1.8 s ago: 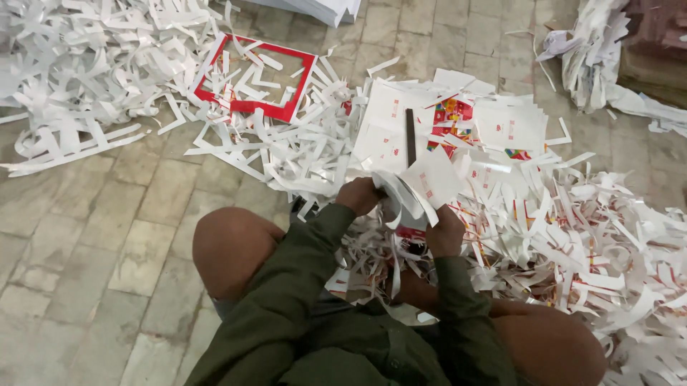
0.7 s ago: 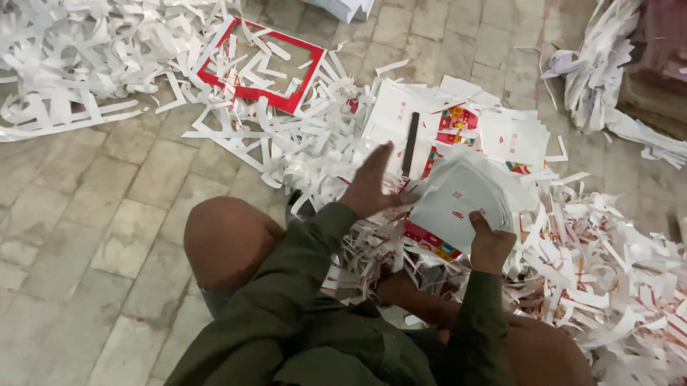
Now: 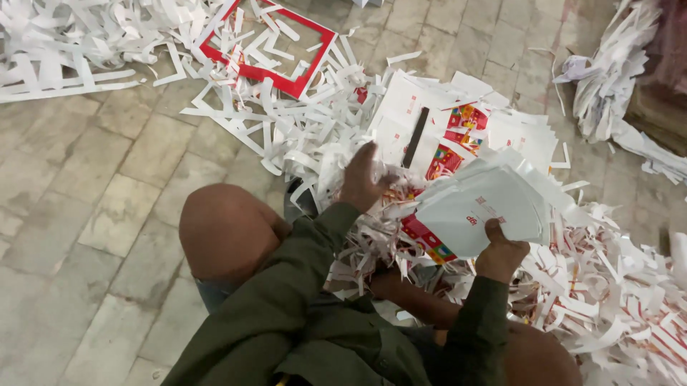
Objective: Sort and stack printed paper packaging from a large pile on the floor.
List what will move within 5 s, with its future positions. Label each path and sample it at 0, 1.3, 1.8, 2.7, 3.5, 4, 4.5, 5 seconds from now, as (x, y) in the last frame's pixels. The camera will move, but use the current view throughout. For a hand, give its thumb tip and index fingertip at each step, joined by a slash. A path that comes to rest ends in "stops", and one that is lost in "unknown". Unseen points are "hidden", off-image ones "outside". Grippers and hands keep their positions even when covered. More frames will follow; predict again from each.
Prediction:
stack of printed packaging blanks: (472, 212) (440, 219) (404, 224) (415, 203) (415, 198) (412, 202) (416, 195) (408, 209)
left hand: (393, 180)/(373, 146) (411, 183)/(412, 161) (368, 142)/(375, 140) (398, 206)/(394, 179) (403, 206)/(397, 177) (396, 201)/(390, 175) (396, 202)/(395, 185) (396, 188)/(396, 180)
right hand: (491, 217)/(498, 211) (453, 227)/(461, 215) (424, 223)/(430, 218) (415, 215)/(423, 203) (411, 211)/(425, 199) (413, 212)/(425, 198) (414, 212)/(425, 199) (452, 208)/(456, 202)

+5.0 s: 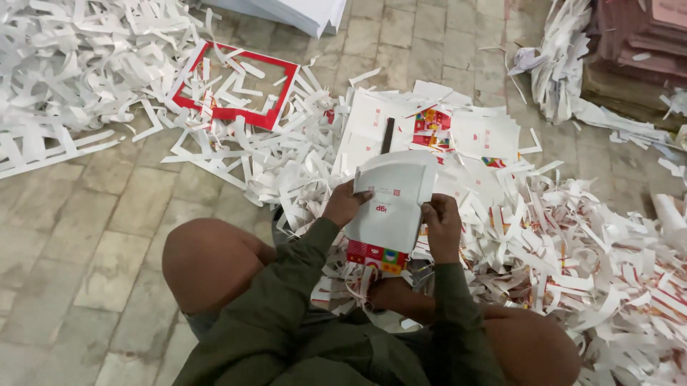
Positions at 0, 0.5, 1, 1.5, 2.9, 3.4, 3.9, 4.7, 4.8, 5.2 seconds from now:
stack of printed packaging blanks: (386, 211) (377, 213) (390, 199) (386, 204) (398, 225) (387, 216) (415, 206) (420, 200) (397, 205) (380, 195)
left hand: (372, 193)/(372, 186) (366, 194)/(365, 187) (373, 185)/(374, 177) (376, 209)/(368, 183) (308, 139)/(303, 140) (377, 177)/(371, 175) (360, 177)/(363, 174) (370, 182)/(344, 144) (386, 193)/(360, 146) (368, 198)/(361, 180)
right hand: (426, 203)/(430, 197) (493, 203)/(491, 210) (399, 206)/(404, 196) (383, 214)/(399, 191) (419, 215)/(419, 210) (405, 209)/(407, 204) (436, 200)/(438, 192) (443, 196)/(444, 192) (418, 198)/(421, 191) (386, 203)/(392, 192)

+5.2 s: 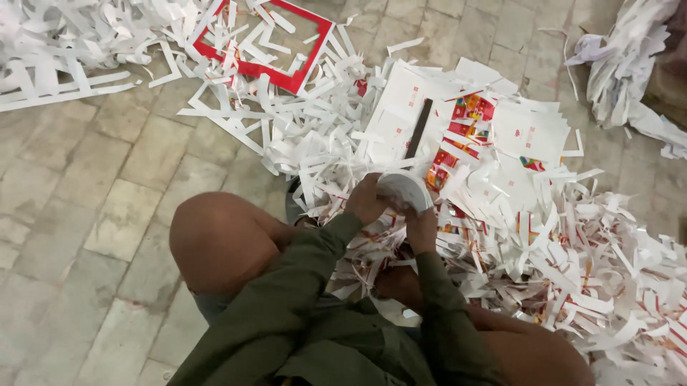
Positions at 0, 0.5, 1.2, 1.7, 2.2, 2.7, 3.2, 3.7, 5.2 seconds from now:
stack of printed packaging blanks: (405, 193) (405, 194) (397, 198) (425, 195) (397, 173) (311, 142) (145, 176) (207, 223) (245, 202)
left hand: (393, 195)/(387, 174) (391, 201)/(384, 178) (375, 197)/(370, 182) (399, 184)/(393, 169) (372, 190)/(371, 181) (281, 155)/(280, 140) (126, 208)/(123, 200) (198, 245)/(196, 241) (221, 190)/(216, 180)
right hand: (410, 202)/(418, 191) (405, 210)/(421, 198) (409, 216)/(414, 207) (450, 210)/(444, 200) (406, 245)/(406, 245) (465, 234)/(457, 237) (398, 248)/(406, 242) (394, 253)/(399, 245) (372, 250)/(373, 239)

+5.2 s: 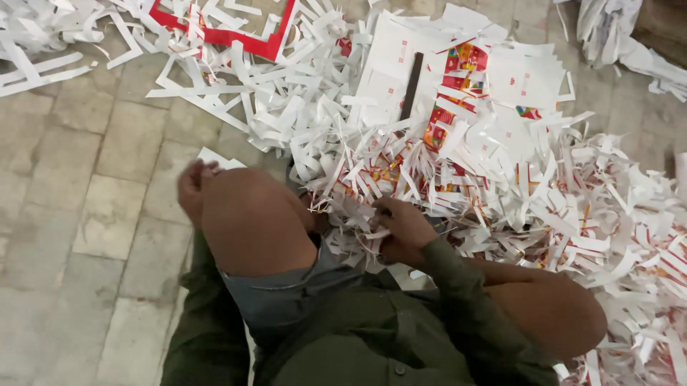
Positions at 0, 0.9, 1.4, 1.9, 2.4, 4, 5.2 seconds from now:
thin stack of printed packaging blanks: hidden hidden hidden (510, 190) (503, 133) (373, 68) (375, 93)
left hand: (209, 168)/(202, 157) (352, 128)/(372, 96) (391, 165)/(408, 145) (473, 214)/(476, 173) (445, 168)/(447, 173) (345, 110)/(347, 114) (346, 122)/(355, 124)
right hand: (376, 217)/(375, 205) (448, 133)/(451, 121) (519, 173)/(515, 171) (510, 213)/(499, 197) (480, 176)/(523, 135) (410, 166)/(436, 119) (600, 230)/(595, 209)

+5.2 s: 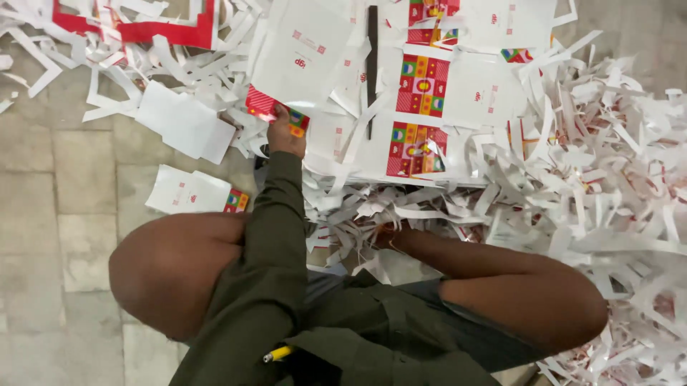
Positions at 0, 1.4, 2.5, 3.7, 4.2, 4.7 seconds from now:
thin stack of printed packaging blanks: (301, 59) (169, 208) (191, 193) (198, 214) stops
single white-backed packaging blank: (186, 123) (186, 123) (186, 123) (159, 126) (196, 204) (212, 206)
long black metal file: (371, 70) (371, 70) (371, 70) (345, 37) (302, 55) (106, 197)
left hand: (276, 103)/(289, 102) (186, 236)/(191, 228) (215, 206)/(204, 208) (162, 151)/(168, 152) (206, 224)/(217, 226) (220, 226)/(233, 235)
right hand: (565, 201)/(561, 174) (440, 196)/(430, 177) (337, 162)/(340, 155) (365, 73)/(359, 62) (331, 63)/(329, 54) (195, 195)/(183, 187)

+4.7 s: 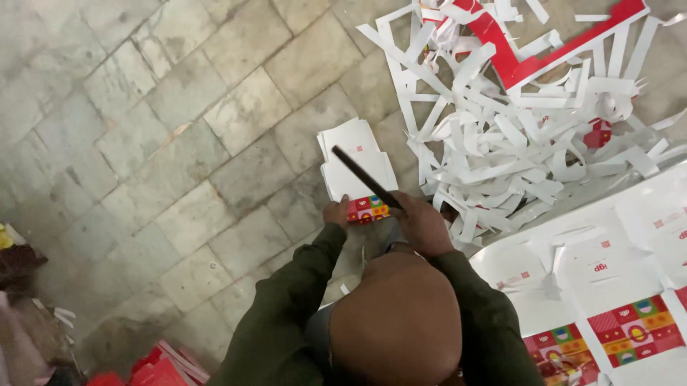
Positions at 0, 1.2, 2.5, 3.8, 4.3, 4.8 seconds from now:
single white-backed packaging blank: (360, 169) (496, 292) hidden hidden hidden hidden
long black metal file: (370, 181) (513, 296) hidden hidden hidden hidden
left hand: (348, 194)/(345, 206) (494, 212)/(503, 195) (532, 309)/(559, 274) (492, 302)/(524, 298) (509, 317)/(537, 305) (504, 316)/(531, 303)
right hand: (393, 212)/(393, 194) (478, 340)/(478, 337) outside outside outside outside

